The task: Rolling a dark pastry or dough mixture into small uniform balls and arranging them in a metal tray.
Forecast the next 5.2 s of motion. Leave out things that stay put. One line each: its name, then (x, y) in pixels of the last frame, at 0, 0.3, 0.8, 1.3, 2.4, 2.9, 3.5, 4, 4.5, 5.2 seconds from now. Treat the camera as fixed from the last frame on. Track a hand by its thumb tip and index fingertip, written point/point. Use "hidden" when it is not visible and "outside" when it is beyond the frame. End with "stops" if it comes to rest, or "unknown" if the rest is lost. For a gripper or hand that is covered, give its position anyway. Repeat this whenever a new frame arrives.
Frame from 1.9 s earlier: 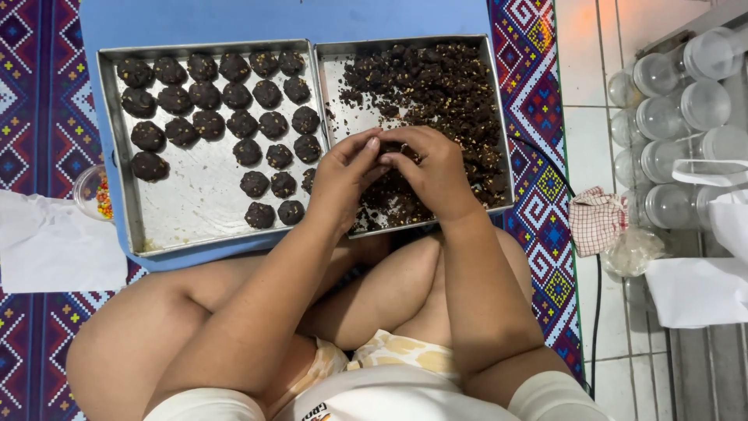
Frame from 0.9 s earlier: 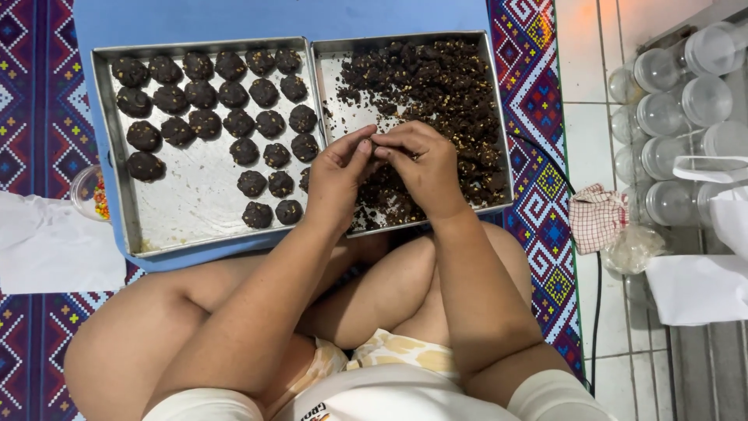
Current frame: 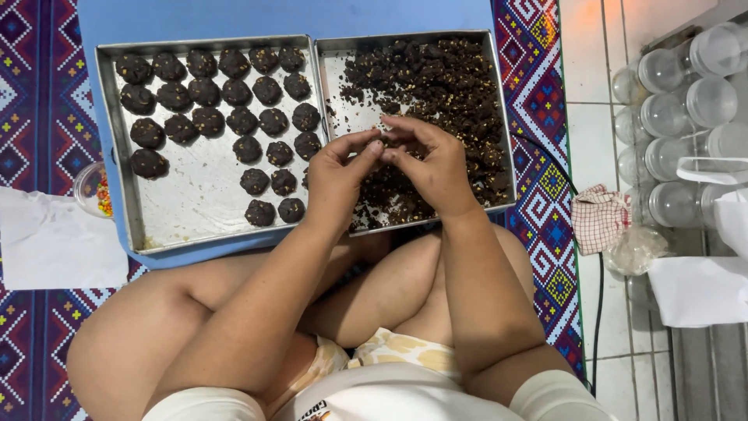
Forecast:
right hand: (376, 156)/(382, 124) (373, 154)/(377, 144) (382, 146)/(389, 128) (406, 134)/(395, 124) (376, 152)/(377, 140) (380, 151)/(380, 131) (386, 144)/(387, 130) (386, 152)/(395, 113) (387, 139)/(388, 117) (378, 156)/(383, 123)

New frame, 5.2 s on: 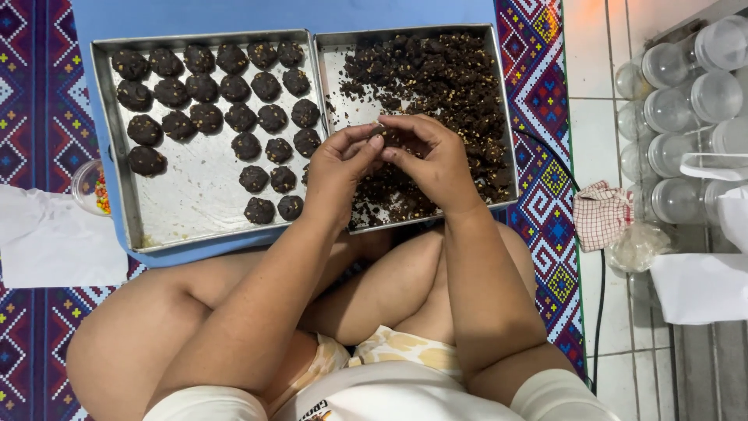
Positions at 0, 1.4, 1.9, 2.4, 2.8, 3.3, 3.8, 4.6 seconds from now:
dark chocolate dough ball: (387, 138) (386, 141) (382, 139) (383, 135) (386, 135) (383, 132) (264, 122) (179, 162)
left hand: (377, 140)/(374, 130) (371, 134)/(371, 129) (358, 126)/(373, 131) (379, 146)/(372, 126) (380, 146)/(371, 121) (379, 146)/(370, 125) (301, 128)/(290, 97) (167, 127)/(160, 111)
right hand: (379, 153)/(384, 120) (381, 154)/(387, 124) (389, 148)/(391, 131) (388, 142)/(391, 122) (394, 141)/(393, 118) (390, 141)/(391, 114) (415, 123)/(415, 109) (405, 144)/(400, 120)

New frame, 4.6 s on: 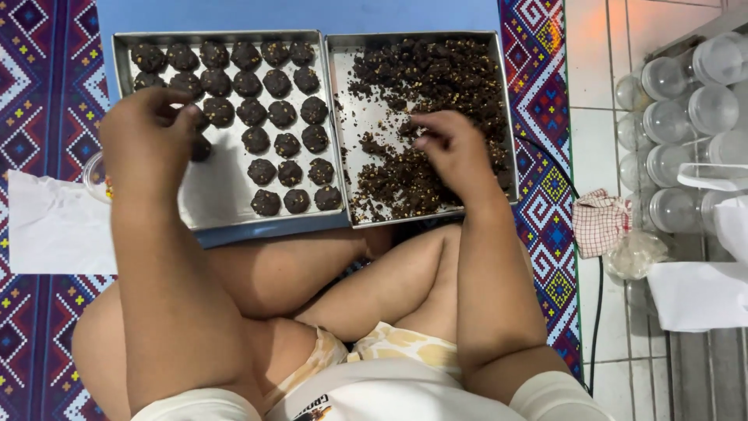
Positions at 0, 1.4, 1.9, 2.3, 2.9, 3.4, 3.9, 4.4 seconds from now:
left hand: (189, 116)/(183, 101) (382, 125)/(390, 117) (381, 131)/(386, 118) (373, 125)/(378, 115) (385, 135)/(390, 134) (391, 135)/(390, 133) (383, 143)/(382, 128) (391, 128)/(393, 123)
right hand: (418, 143)/(414, 119) (385, 158)/(390, 120) (391, 144)/(386, 131) (399, 139)/(398, 121) (393, 146)/(387, 128) (394, 145)/(388, 128) (415, 125)/(415, 108) (403, 134)/(396, 123)

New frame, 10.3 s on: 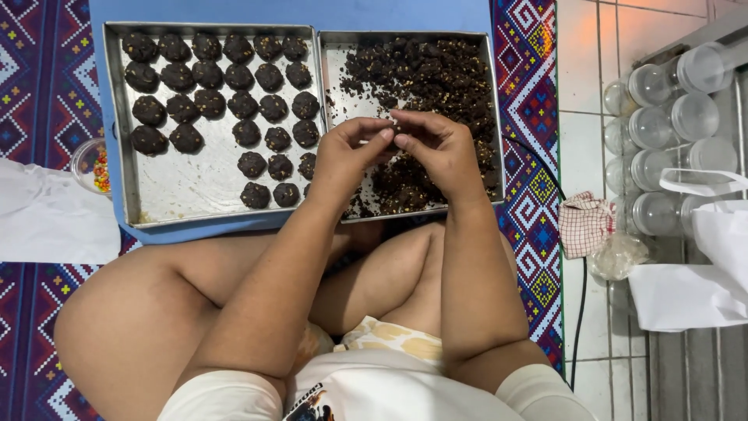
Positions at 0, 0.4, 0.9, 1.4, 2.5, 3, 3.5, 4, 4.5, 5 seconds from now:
dark chocolate dough ball: (396, 131) (390, 129) (391, 126) (391, 123) (390, 126) (394, 133) (393, 132) (395, 130) (401, 151) (281, 110)
left hand: (389, 133)/(386, 125) (384, 130)/(383, 124) (386, 131)/(385, 120) (373, 118)/(380, 116) (390, 135)/(383, 117) (397, 144)/(390, 124) (393, 145)/(384, 121) (400, 144)/(391, 123) (397, 167)/(406, 143) (297, 125)/(295, 96)
right hand: (392, 137)/(395, 113) (392, 134)/(395, 117) (388, 135)/(393, 113) (395, 131)/(400, 112) (394, 132)/(396, 113) (400, 130)/(398, 118) (399, 131)/(397, 117) (401, 127)/(402, 117) (431, 121)/(426, 102) (429, 113)/(426, 104)

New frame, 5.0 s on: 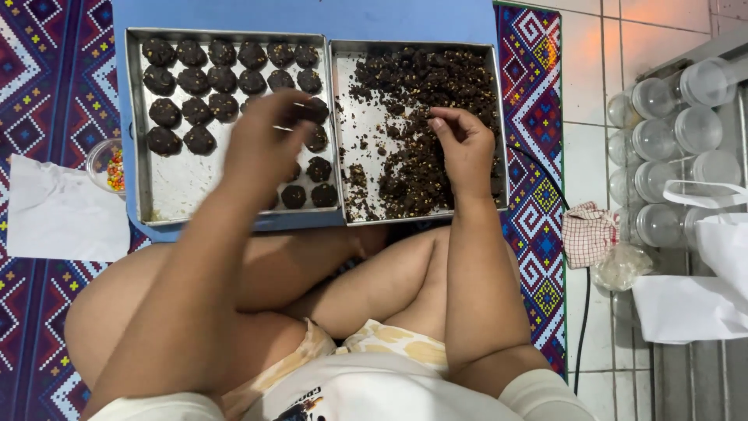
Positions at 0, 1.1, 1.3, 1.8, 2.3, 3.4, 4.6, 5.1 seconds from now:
dark chocolate dough ball: (294, 115) (235, 138) stops
left hand: (309, 130)/(308, 102) (303, 147)/(309, 126) (381, 180)/(393, 163) (387, 177)/(390, 144) (385, 175)/(385, 143) (388, 144)/(384, 119) (398, 160)/(399, 136) (392, 142)/(392, 131)
right hand: (437, 121)/(434, 111) (450, 129)/(440, 115) (479, 131)/(471, 112) (423, 157)/(412, 132) (417, 134)/(424, 106) (392, 160)/(393, 130) (420, 142)/(426, 114) (396, 152)/(395, 132)

